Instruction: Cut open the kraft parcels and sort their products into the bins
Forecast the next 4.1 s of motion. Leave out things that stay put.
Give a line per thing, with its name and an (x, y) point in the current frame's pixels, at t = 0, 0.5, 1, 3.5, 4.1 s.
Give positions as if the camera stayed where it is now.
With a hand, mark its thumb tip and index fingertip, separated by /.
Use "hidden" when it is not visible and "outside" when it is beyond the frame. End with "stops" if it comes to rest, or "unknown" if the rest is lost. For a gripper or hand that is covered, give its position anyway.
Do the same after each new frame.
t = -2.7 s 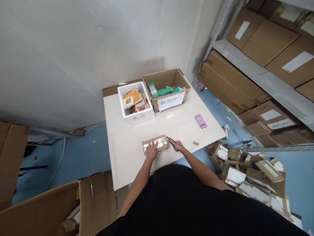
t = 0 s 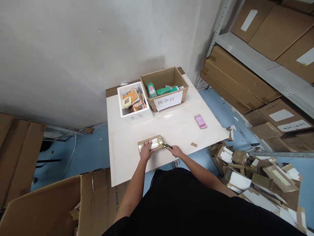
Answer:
small kraft cardboard box: (151, 144) (150, 143) (151, 143) (152, 140) (136, 143)
yellow and black utility knife: (169, 147) (162, 135) (161, 136) (161, 136) (146, 143)
left hand: (154, 149)/(152, 141) (147, 152)/(143, 143) (145, 149)/(149, 139) (146, 154)/(151, 143) (133, 156)/(136, 145)
right hand: (166, 147)/(171, 152) (155, 141)/(161, 139) (155, 145)/(160, 143) (157, 132)/(159, 136) (144, 139)/(144, 143)

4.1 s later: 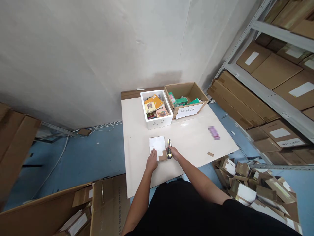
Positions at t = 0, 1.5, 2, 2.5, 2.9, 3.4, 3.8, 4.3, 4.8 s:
small kraft cardboard box: (158, 148) (166, 148) (166, 147) (167, 147) (168, 147) (167, 149) stops
yellow and black utility knife: (169, 149) (165, 139) (165, 143) (174, 153) (185, 158) (179, 146) (183, 149) (183, 151) (183, 153)
left hand: (154, 162)/(156, 150) (168, 153)/(161, 142) (167, 153)/(161, 142) (168, 152)/(161, 141) (168, 152)/(164, 143) (169, 155)/(162, 149) (166, 153)/(165, 146) stops
right hand: (168, 144)/(167, 148) (164, 140)/(166, 141) (165, 144)/(167, 145) (176, 158)/(175, 154) (185, 159)/(186, 161) (175, 149)/(179, 148) (183, 146)/(182, 152) (180, 147)/(181, 155) (180, 150)/(182, 157)

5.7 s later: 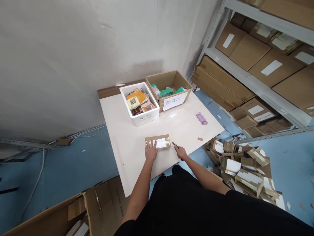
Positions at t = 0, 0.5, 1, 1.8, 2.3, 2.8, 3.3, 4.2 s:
small kraft cardboard box: (158, 143) (157, 140) (160, 144) (159, 145) (159, 145) (158, 144) (166, 145) (172, 142)
yellow and black utility knife: (176, 147) (170, 136) (173, 137) (177, 144) (176, 145) (180, 147) (188, 133) (189, 134)
left hand: (157, 147)/(155, 141) (152, 145)/(150, 140) (157, 153)/(160, 143) (161, 151)/(160, 143) (161, 151)/(159, 143) (158, 147)/(156, 140) (165, 146)/(158, 144) (169, 141)/(166, 144)
right hand: (174, 145)/(176, 152) (164, 138)/(169, 138) (168, 139)/(173, 140) (174, 138)/(176, 146) (171, 144)/(176, 150) (179, 143)/(179, 147) (182, 135)/(185, 132) (173, 137)/(175, 128)

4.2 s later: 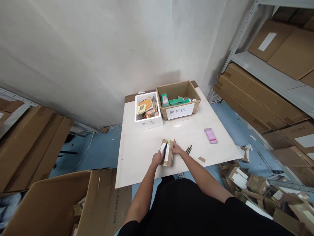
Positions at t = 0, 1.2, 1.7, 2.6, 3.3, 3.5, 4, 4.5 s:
small kraft cardboard box: (167, 153) (170, 151) (167, 152) (166, 146) (165, 137) stops
flat peach-pink product packet: hidden (168, 150) (168, 150) (168, 150) (168, 138) stops
clear plastic wrap: hidden (168, 149) (168, 149) (168, 149) (166, 136) stops
left hand: (163, 151)/(161, 153) (164, 156)/(167, 154) (167, 159)/(169, 158) (166, 161)/(165, 159) (166, 153)/(165, 153) stops
right hand: (167, 148)/(175, 140) (175, 148)/(173, 145) (174, 152)/(172, 143) (170, 138)/(170, 132) (168, 149)/(165, 139) (168, 148)/(165, 138) (167, 145)/(165, 137) (168, 142)/(165, 137)

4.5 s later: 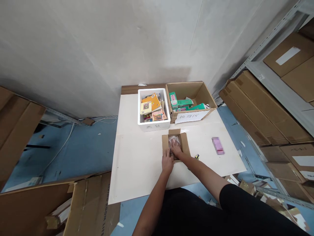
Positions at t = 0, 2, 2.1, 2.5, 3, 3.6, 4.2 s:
small kraft cardboard box: (175, 145) (148, 150) stops
flat peach-pink product packet: (175, 144) hidden (171, 148) (175, 146) (179, 139) (181, 130) (183, 134)
clear plastic wrap: (175, 142) (191, 146) (181, 152) stops
right hand: (173, 148)/(169, 141) (182, 157)/(178, 147) (179, 159)/(175, 149) (180, 157)/(176, 149) (190, 144)/(188, 136) (193, 153)/(188, 140) (197, 149)/(192, 138)

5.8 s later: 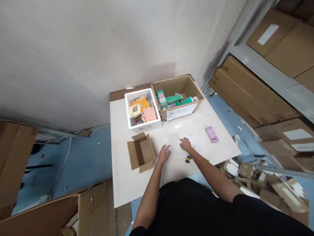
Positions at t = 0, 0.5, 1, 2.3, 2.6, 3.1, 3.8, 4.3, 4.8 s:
small kraft cardboard box: (142, 152) (142, 152) (142, 152) (158, 147) (171, 135) (234, 138) (293, 213) hidden hidden
clear plastic wrap: (181, 144) (173, 149) (175, 153) (154, 145) (163, 133) (229, 125) outside hidden hidden
left hand: (171, 152)/(170, 146) (166, 171)/(163, 159) (175, 161)/(176, 151) (155, 163)/(157, 163) (168, 154)/(170, 154) (220, 147)/(221, 146) (290, 195)/(308, 197) (263, 165)/(275, 161) (174, 156)/(175, 144)
right hand: (181, 145)/(179, 141) (186, 158)/(184, 150) (176, 150)/(177, 151) (167, 159)/(163, 154) (178, 151)/(177, 151) (230, 154)/(228, 154) (308, 230)/outside (279, 180)/(293, 177) (192, 149)/(192, 138)

